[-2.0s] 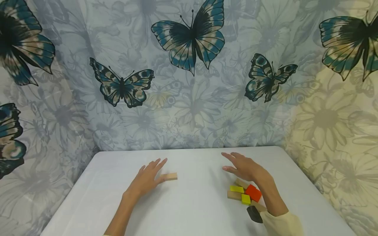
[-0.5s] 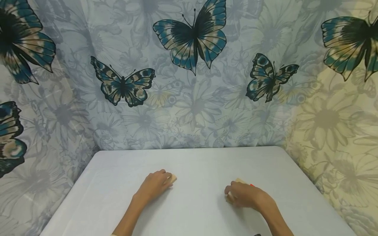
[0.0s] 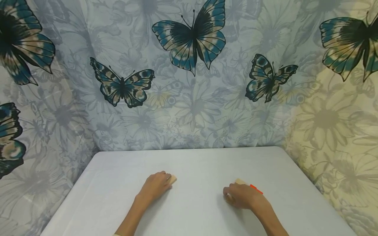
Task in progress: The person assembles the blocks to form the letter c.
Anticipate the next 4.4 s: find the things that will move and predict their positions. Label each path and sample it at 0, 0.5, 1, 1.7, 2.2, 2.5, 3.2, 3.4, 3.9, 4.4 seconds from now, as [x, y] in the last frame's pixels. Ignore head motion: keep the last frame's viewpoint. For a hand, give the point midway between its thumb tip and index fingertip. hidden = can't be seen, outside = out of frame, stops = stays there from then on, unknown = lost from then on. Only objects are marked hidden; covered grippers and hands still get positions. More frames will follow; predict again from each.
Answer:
long plain wooden block: [169, 182] [169, 183] [168, 187] [172, 196] [173, 198] [173, 199] [172, 202] stops
short plain wooden block: [230, 197] [227, 195] [217, 190] [200, 185] [190, 183] [182, 185] [181, 185] [179, 186] stops
left hand: [176, 183] [173, 185] [169, 191] [176, 201] [177, 203] [178, 202] [177, 199] stops
right hand: [234, 200] [234, 201] [224, 194] [206, 186] [195, 184] [187, 184] [186, 183] [183, 185] stops

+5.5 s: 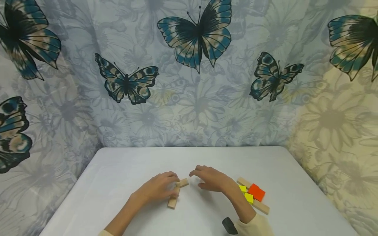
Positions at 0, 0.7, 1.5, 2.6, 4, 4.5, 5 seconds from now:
yellow rectangular block: [242, 188] [242, 188] [242, 188] [235, 188] [226, 188] [216, 192] [207, 194]
left hand: [184, 189] [182, 194] [181, 196] stops
right hand: [200, 182] [225, 176] [240, 175] [242, 191] [233, 192] [223, 195] [211, 197]

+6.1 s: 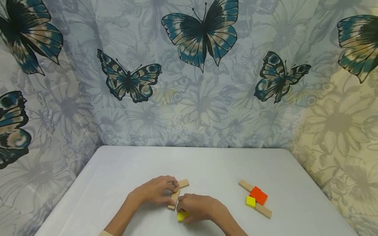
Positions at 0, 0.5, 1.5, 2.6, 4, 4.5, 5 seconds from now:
yellow rectangular block: [183, 216] [179, 218] [176, 218] stops
right hand: [187, 220] [185, 221] [187, 226] [184, 229] [190, 216] [212, 196] [240, 188]

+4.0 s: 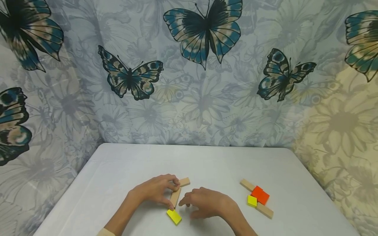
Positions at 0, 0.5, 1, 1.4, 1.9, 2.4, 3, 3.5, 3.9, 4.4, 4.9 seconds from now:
red rectangular block: [258, 192] [258, 192] [258, 192] [258, 192] [258, 190] [260, 189] [262, 185] [261, 184] [260, 178] [248, 172] [225, 173]
right hand: [191, 215] [213, 196] [242, 187] [258, 190] [256, 190] [261, 189] [266, 187] [267, 188] [265, 182] [252, 175] [230, 177]

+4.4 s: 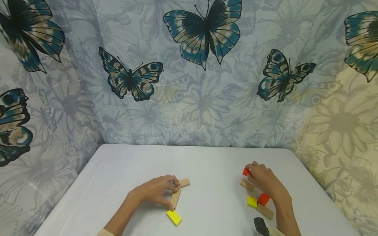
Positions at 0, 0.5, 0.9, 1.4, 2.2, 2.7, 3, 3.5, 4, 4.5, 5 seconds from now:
red rectangular block: [247, 172] [224, 174] [209, 177] [200, 180] [195, 180] stops
right hand: [252, 175] [230, 177] [216, 179] [208, 181] [203, 188] [202, 189] [202, 189] [202, 190] [202, 188] [210, 185] [224, 180]

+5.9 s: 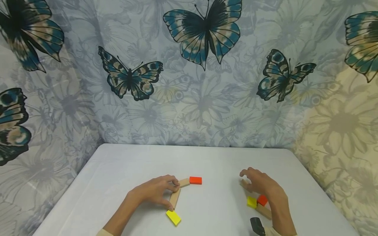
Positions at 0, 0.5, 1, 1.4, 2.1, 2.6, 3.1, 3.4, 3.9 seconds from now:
short plain wooden block: [246, 185] [246, 185] [245, 184] [245, 184] [245, 182] [240, 180] [230, 180] [223, 184] [213, 190]
right hand: [248, 184] [249, 185] [248, 184] [248, 184] [247, 181] [242, 181] [233, 183] [228, 186] [219, 193]

